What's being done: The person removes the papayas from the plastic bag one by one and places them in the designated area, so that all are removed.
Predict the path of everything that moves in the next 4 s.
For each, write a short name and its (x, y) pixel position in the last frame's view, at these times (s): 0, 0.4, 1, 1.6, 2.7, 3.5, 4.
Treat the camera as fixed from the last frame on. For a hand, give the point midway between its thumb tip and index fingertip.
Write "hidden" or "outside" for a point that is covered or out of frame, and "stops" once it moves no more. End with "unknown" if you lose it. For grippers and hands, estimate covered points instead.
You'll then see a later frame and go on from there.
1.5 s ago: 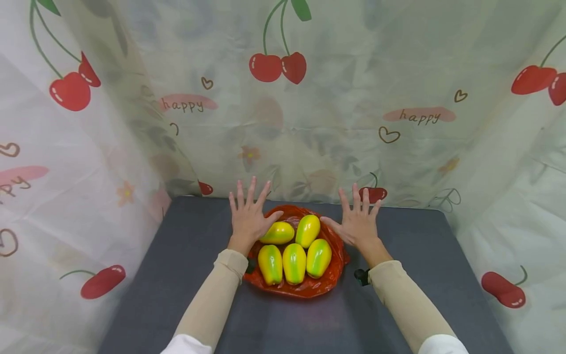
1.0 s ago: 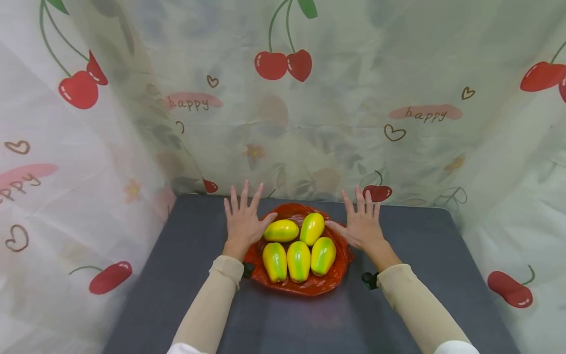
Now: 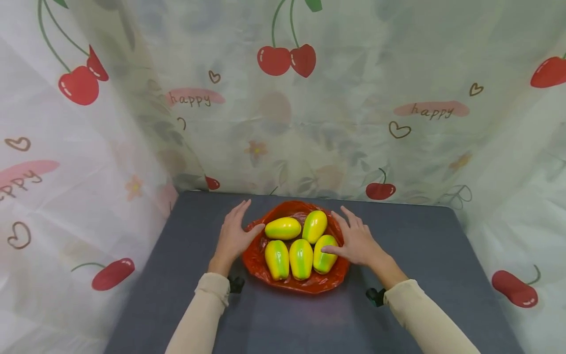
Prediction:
yellow-green papaya: (325, 254) (325, 254) (325, 254) (324, 253) (324, 254) (329, 243) (339, 230)
left hand: (258, 211) (255, 222) (255, 234) (252, 235) stops
right hand: (326, 228) (321, 241) (317, 250) (316, 253) (316, 254) (322, 245) (332, 231)

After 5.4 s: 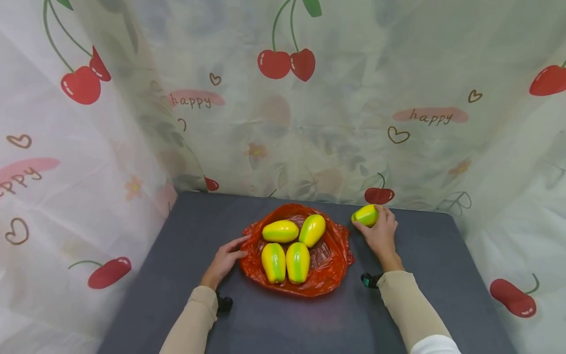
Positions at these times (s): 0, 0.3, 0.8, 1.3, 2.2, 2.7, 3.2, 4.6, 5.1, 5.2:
right hand: (362, 212) (364, 213) (364, 215) (362, 215) (356, 217) (346, 218) (332, 220) (305, 229) stops

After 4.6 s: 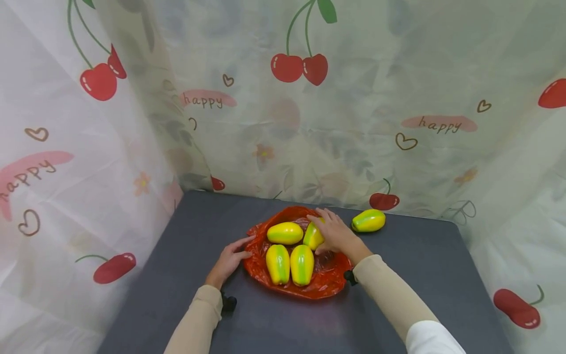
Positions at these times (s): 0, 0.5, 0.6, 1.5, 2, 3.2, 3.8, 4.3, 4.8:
yellow-green papaya: (315, 234) (315, 234) (315, 234) (316, 232) (323, 225) (354, 226) (370, 234) (378, 239) (378, 240)
right hand: (310, 231) (311, 234) (310, 233) (313, 230) (319, 223) (351, 223) (367, 231) (373, 235) (374, 237)

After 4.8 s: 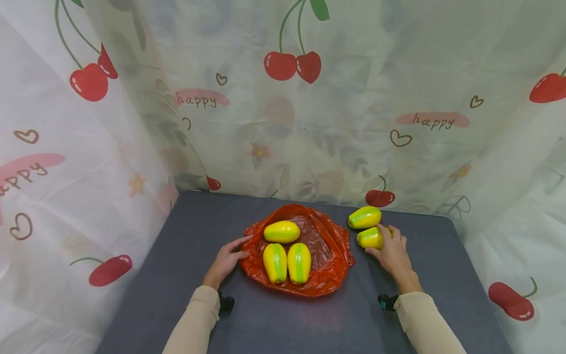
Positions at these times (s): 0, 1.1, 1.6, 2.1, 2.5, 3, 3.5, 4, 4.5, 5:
right hand: (370, 234) (367, 228) (353, 224) (335, 227) (324, 231) (306, 245) (296, 255) (291, 261) stops

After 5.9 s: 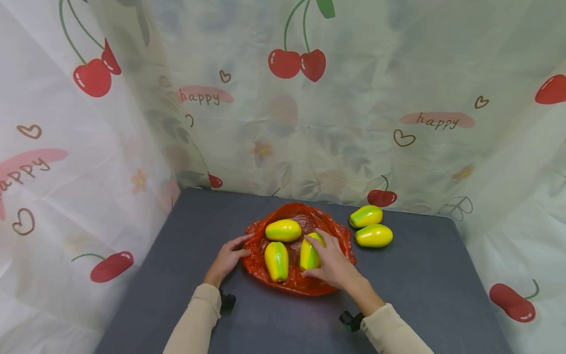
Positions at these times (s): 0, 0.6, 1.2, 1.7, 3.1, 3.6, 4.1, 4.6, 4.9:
yellow-green papaya: (311, 252) (329, 249) (350, 249) (369, 255) (379, 260) stops
right hand: (303, 252) (320, 248) (343, 247) (363, 249) (373, 253) (374, 251) (368, 242) (348, 238) (335, 241)

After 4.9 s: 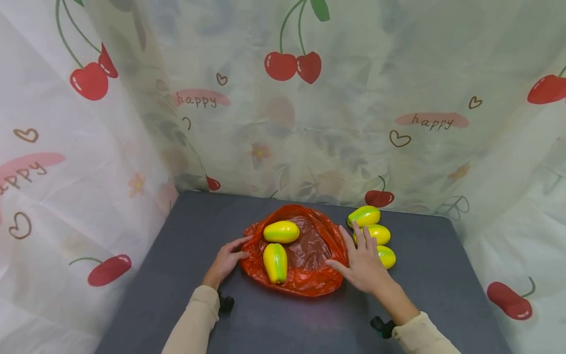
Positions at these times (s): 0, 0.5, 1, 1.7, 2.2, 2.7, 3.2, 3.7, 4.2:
yellow-green papaya: (275, 264) (275, 264) (275, 264) (275, 264) (275, 264) (275, 263) (274, 262) (274, 258) (279, 251)
right hand: (333, 242) (311, 248) (293, 253) (279, 256) (271, 258) (267, 261) (269, 263) (268, 260) (274, 251)

